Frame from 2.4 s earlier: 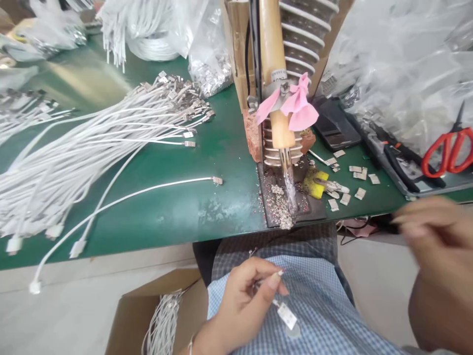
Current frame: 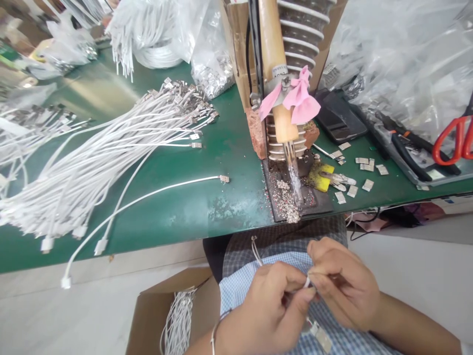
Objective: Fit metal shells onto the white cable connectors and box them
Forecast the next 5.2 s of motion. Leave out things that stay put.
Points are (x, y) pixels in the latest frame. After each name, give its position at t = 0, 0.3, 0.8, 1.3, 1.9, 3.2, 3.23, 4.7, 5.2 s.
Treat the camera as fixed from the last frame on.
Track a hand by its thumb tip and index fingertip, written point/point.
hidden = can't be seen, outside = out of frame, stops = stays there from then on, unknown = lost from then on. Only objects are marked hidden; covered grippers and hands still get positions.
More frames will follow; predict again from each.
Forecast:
white USB cable: (294, 291) (296, 290) (285, 286) (289, 289) (289, 273) (274, 271) (274, 271) (270, 262) (287, 269)
metal USB connector shell: hidden hidden hidden hidden hidden (301, 256) (301, 256) (310, 244) (304, 258)
left hand: (308, 293)/(303, 295) (307, 292)/(305, 291) (297, 282)/(303, 284) (302, 288)/(302, 291) (296, 274)/(304, 276) (290, 266)/(288, 274) (290, 266)/(288, 274) (288, 255)/(286, 263) (298, 264)/(296, 268)
right hand: (316, 277)/(311, 286) (321, 279)/(313, 289) (317, 272)/(318, 272) (308, 277)/(310, 292) (362, 233)/(360, 243) (307, 255)/(311, 261) (308, 256)/(312, 261) (317, 253)/(316, 255) (306, 257)/(312, 268)

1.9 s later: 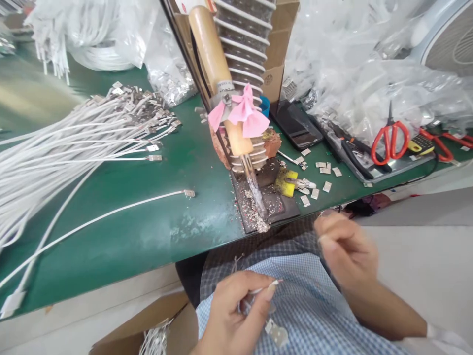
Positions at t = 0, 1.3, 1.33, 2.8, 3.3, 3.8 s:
white USB cable: (262, 290) (245, 293) (245, 293) (241, 283) (259, 288) (265, 290)
metal USB connector shell: hidden (272, 271) (272, 271) (280, 256) (274, 273) hidden
left hand: (270, 289)/(277, 290) (262, 283)/(260, 293) (263, 283)/(260, 293) (259, 271)/(258, 281) (269, 281)/(269, 284) (277, 285)/(275, 290)
right hand: (324, 238)/(322, 248) (278, 268)/(282, 274) (279, 269)/(282, 274) (287, 264)/(286, 266) (275, 272)/(282, 282) (284, 281)/(293, 291)

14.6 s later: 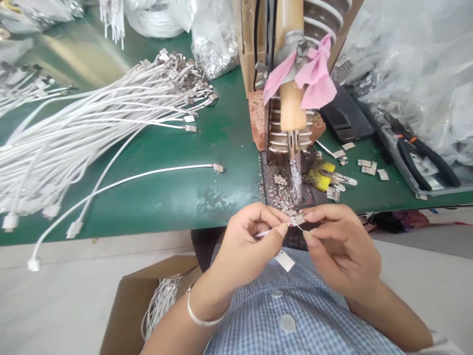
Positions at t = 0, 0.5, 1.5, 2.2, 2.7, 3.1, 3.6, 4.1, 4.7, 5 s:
white USB cable: (265, 234) (267, 229) (265, 230) (267, 230) (266, 231) (267, 241) (275, 255) (277, 250) (276, 237) (276, 231)
metal USB connector shell: (298, 220) (303, 212) (302, 214) (303, 214) (303, 214) (301, 230) (300, 239) (300, 233) (302, 214) (304, 209)
left hand: (288, 229)/(281, 235) (292, 223)/(286, 228) (291, 223)/(282, 228) (295, 222)/(287, 229) (293, 224)/(286, 231) (292, 237)/(285, 242) (297, 249)/(285, 252) (296, 244)/(286, 250) (294, 226)/(283, 232) (295, 218)/(283, 227)
right hand: (310, 236)/(309, 239) (313, 231)/(315, 235) (309, 231)/(309, 236) (306, 226)/(306, 230) (304, 225)/(303, 233) (309, 243)/(309, 250) (311, 244)/(311, 254) (308, 239)/(306, 245) (309, 231)/(309, 231) (309, 225)/(309, 227)

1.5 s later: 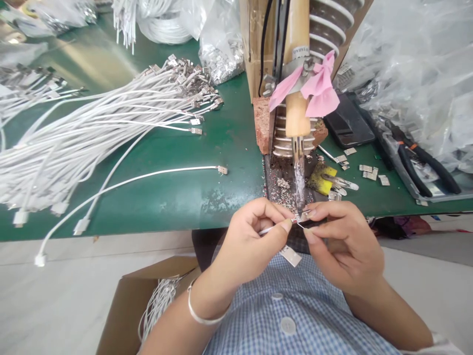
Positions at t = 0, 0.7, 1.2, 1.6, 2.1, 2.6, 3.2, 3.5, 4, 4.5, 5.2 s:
white USB cable: (268, 231) (270, 231) (269, 232) (269, 242) (278, 256) (279, 252) (279, 238) (279, 233) (280, 233) (278, 236) (271, 262)
metal USB connector shell: (304, 216) (305, 216) (305, 217) (303, 232) (302, 241) (302, 235) (304, 216) (306, 211) (307, 211) (304, 217) (303, 251)
left hand: (294, 225)/(285, 230) (297, 224)/(290, 230) (295, 226)/(288, 233) (295, 239)/(288, 244) (299, 251)/(287, 254) (298, 245)/(288, 251) (296, 227)/(286, 234) (297, 220)/(286, 228) (298, 221)/(286, 228) (296, 223)/(283, 231) (296, 255)/(280, 259)
right hand: (310, 234)/(310, 238) (308, 228)/(308, 231) (306, 227)/(305, 235) (311, 245)/(311, 252) (312, 246)/(312, 256) (310, 241)/(308, 246) (311, 233)/(311, 233) (311, 227)/(310, 229) (311, 224)/(308, 225) (307, 231)/(306, 231) (318, 257)/(313, 262)

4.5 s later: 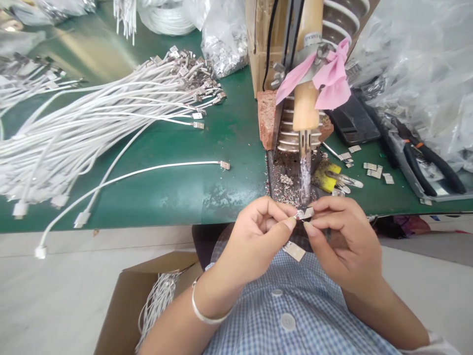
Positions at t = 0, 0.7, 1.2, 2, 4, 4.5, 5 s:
white USB cable: (281, 232) (274, 258) (257, 267) (255, 274) hidden hidden hidden
metal USB connector shell: (307, 213) (305, 247) (285, 254) (287, 270) hidden hidden hidden
left hand: (299, 219)/(286, 226) (298, 251)/(283, 255) (272, 261)/(270, 268) (270, 273)/(268, 280) (197, 275)/(198, 268) (214, 287)/(215, 277) (251, 266)/(251, 255)
right hand: (310, 227)/(310, 227) (320, 254)/(316, 258) (312, 278)/(313, 286) (298, 277)/(299, 279) unknown

